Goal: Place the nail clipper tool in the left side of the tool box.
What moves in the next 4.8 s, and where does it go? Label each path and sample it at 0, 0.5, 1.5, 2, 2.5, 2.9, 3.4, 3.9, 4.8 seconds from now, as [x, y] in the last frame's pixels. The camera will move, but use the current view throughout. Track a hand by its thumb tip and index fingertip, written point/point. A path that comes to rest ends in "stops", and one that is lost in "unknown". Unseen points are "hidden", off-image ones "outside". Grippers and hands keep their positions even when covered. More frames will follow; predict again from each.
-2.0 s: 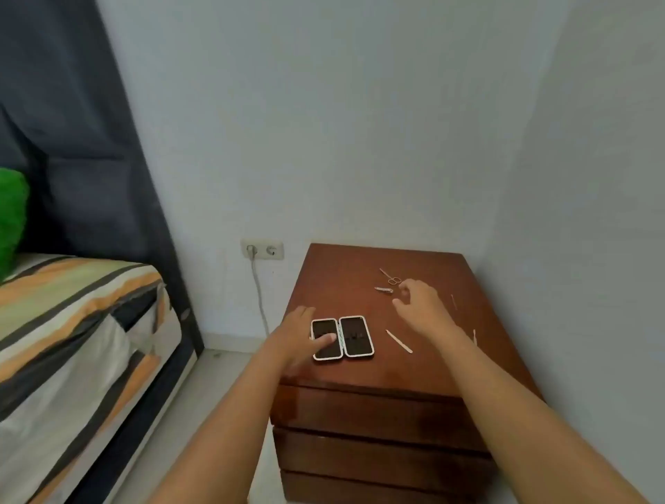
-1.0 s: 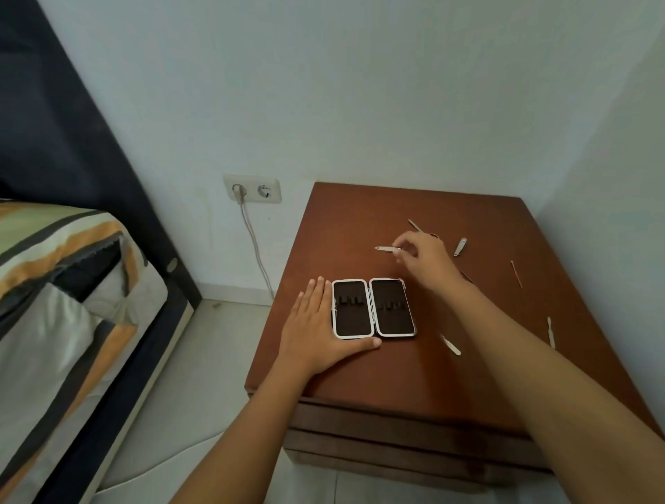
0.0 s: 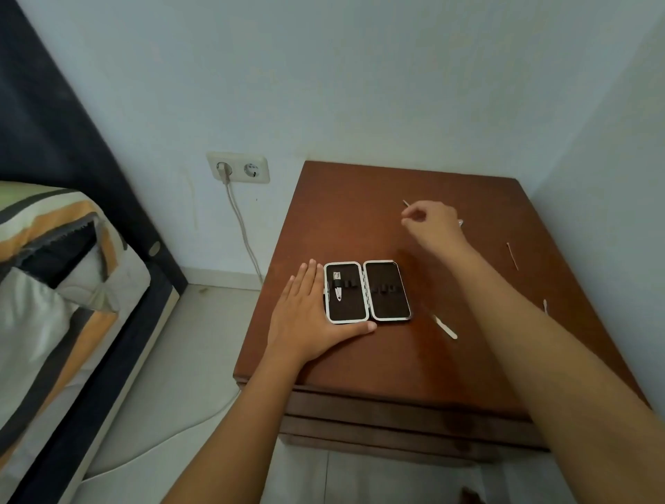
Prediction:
slanted silver nail clipper: [461, 222] [425, 244] [354, 286] [355, 278] stops
small scissors: [408, 206] [408, 206] [408, 206] [416, 214] [387, 239] [360, 300] [353, 299] [359, 305] [351, 290]
left hand: [374, 323]/[323, 255] [375, 323]/[323, 255] [365, 319]/[329, 257] [363, 315]/[329, 255] [368, 316]/[328, 257] [357, 315]/[328, 263] [344, 310]/[328, 267] stops
right hand: [407, 219]/[401, 217] [440, 231]/[433, 226] [349, 276]/[346, 265] [423, 220]/[427, 222] [393, 250]/[402, 271] [368, 312]/[379, 331] [365, 301]/[369, 310] [369, 313]/[381, 328] [388, 284]/[385, 274]

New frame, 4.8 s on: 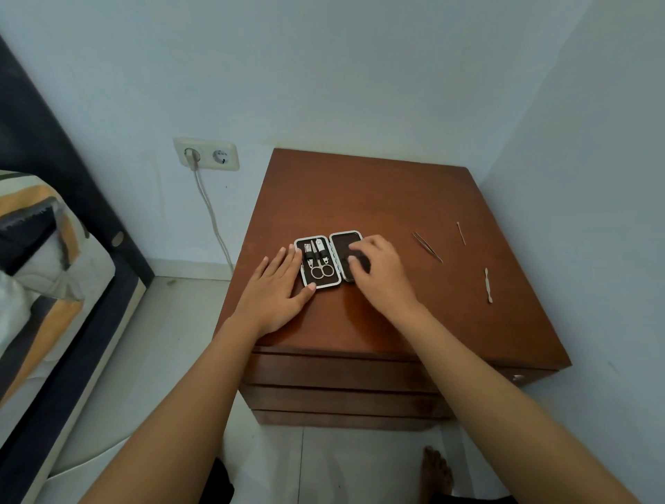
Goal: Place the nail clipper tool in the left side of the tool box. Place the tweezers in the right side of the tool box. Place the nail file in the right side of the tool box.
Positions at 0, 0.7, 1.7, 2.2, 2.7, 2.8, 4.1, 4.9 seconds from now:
metal tweezers: [427, 247] [385, 227] [347, 232] [344, 242] hidden hidden [352, 261] [352, 261]
right hand: [353, 257]/[350, 248] [390, 228]/[386, 208] [349, 234]/[347, 213] [349, 253]/[339, 225] [349, 267]/[346, 245] [349, 268]/[346, 247] [402, 288]/[404, 298] [407, 288]/[414, 286]

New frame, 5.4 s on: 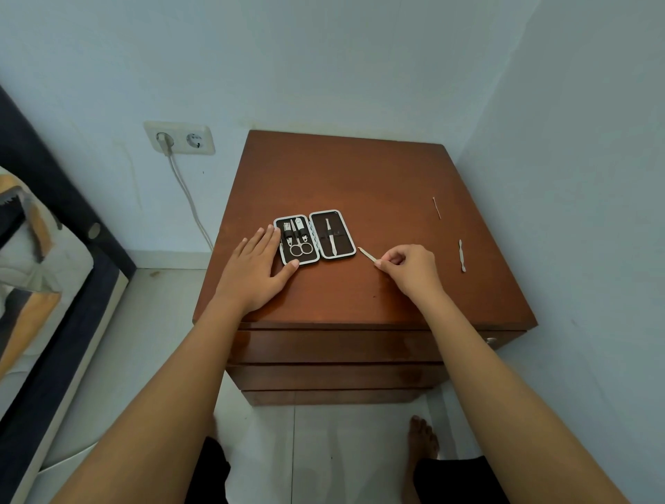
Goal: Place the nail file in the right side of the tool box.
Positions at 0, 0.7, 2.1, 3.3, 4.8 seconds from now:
flat metal nail file: [370, 257] [373, 259] [379, 262] [381, 258] [322, 237]
right hand: [375, 259]/[379, 264] [377, 265]/[384, 267] [394, 267]/[395, 259] [393, 262]/[393, 262] [370, 250]/[373, 236]

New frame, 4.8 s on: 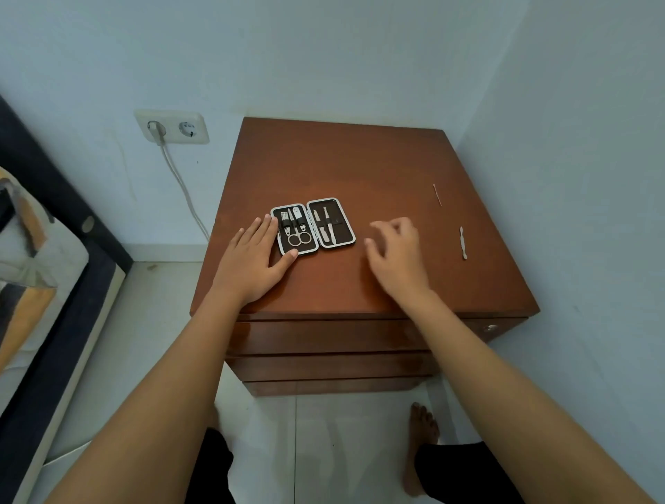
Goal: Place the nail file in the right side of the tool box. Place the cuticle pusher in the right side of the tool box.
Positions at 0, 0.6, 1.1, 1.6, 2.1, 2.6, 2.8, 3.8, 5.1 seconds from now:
metal cuticle pusher: [462, 243] [442, 237] [343, 233] [344, 231] [341, 226] stops
thin metal ear pick: [437, 194] [437, 194] [437, 194] [437, 194] [437, 194] [437, 194] [437, 194] [388, 231] [339, 232]
right hand: [370, 238]/[372, 224] [455, 242]/[454, 250] [356, 239]/[349, 237] [355, 237]/[355, 246] [341, 247]/[348, 229] [341, 238]/[346, 216] [401, 222]/[412, 204] [401, 237]/[394, 235] [343, 233]/[341, 243]

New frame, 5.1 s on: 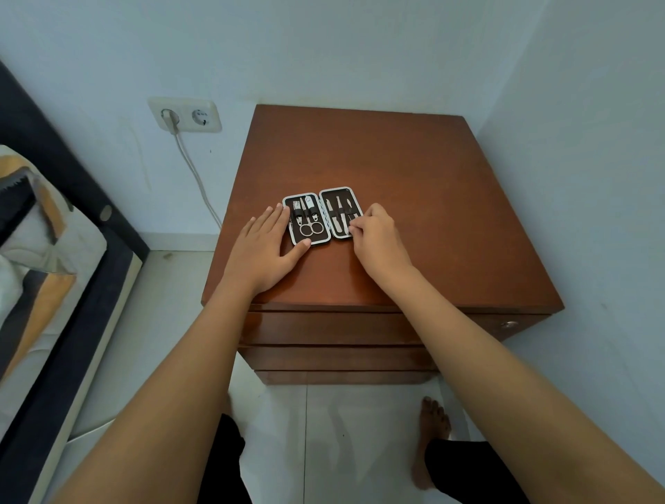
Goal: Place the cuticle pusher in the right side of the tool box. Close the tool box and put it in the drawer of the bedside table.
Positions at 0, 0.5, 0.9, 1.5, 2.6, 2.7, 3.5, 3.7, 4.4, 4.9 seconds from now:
checkered manicure case: [324, 216] [324, 215] [325, 216] [324, 215] [362, 233] stops
wooden drawer: [369, 328] [369, 328] [369, 328] [369, 328] [369, 328] [369, 328] [370, 327] [372, 340] [381, 466] [378, 460]
left hand: [308, 240]/[287, 203] [307, 239]/[286, 202] [306, 238]/[287, 201] [316, 238]/[288, 191] [345, 236]/[325, 218] [345, 236]/[324, 218] [209, 301]/[218, 300] [208, 319]/[213, 312] outside/[149, 483] [296, 340]/[261, 285]
right hand: [357, 223]/[354, 233] [354, 233]/[353, 217] [352, 234]/[354, 223] [372, 226]/[372, 233] [382, 240]/[380, 236] [382, 240]/[380, 236] [560, 307]/[547, 304] [559, 322]/[551, 317] outside/[645, 484] [487, 364]/[506, 311]

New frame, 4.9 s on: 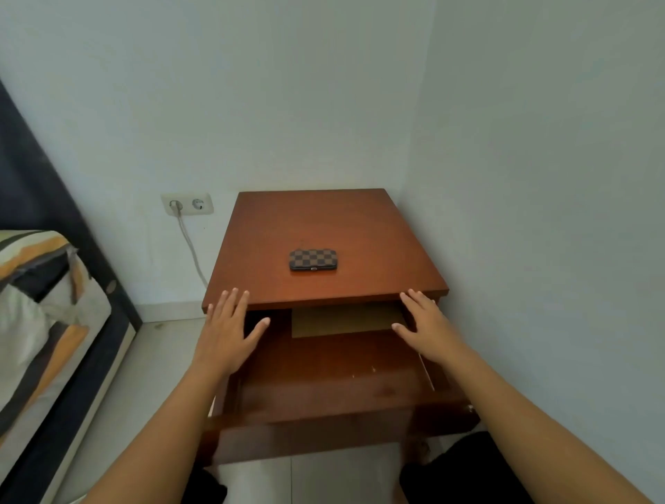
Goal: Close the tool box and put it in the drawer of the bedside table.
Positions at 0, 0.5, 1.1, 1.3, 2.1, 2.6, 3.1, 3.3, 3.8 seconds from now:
checkered manicure case: [313, 260] [311, 267] [314, 326] [324, 364] [333, 361] [333, 343] [333, 343] hidden hidden
wooden drawer: [335, 433] [335, 433] [335, 433] [335, 433] [335, 433] [342, 419] [336, 368] [335, 352] [331, 331]
left hand: [266, 317]/[243, 287] [281, 276]/[267, 256] [276, 287]/[262, 266] [276, 291]/[259, 272] [286, 348]/[270, 328] [292, 422]/[293, 395] [291, 360]/[290, 341] [292, 339]/[281, 311] [287, 315]/[278, 298]
right hand: [393, 321]/[402, 289] [301, 271]/[302, 243] [297, 331]/[293, 298] [306, 368]/[299, 334] [327, 369]/[329, 342] [356, 416]/[348, 393] [349, 354]/[343, 339] [345, 335]/[344, 315] [342, 311]/[342, 296]

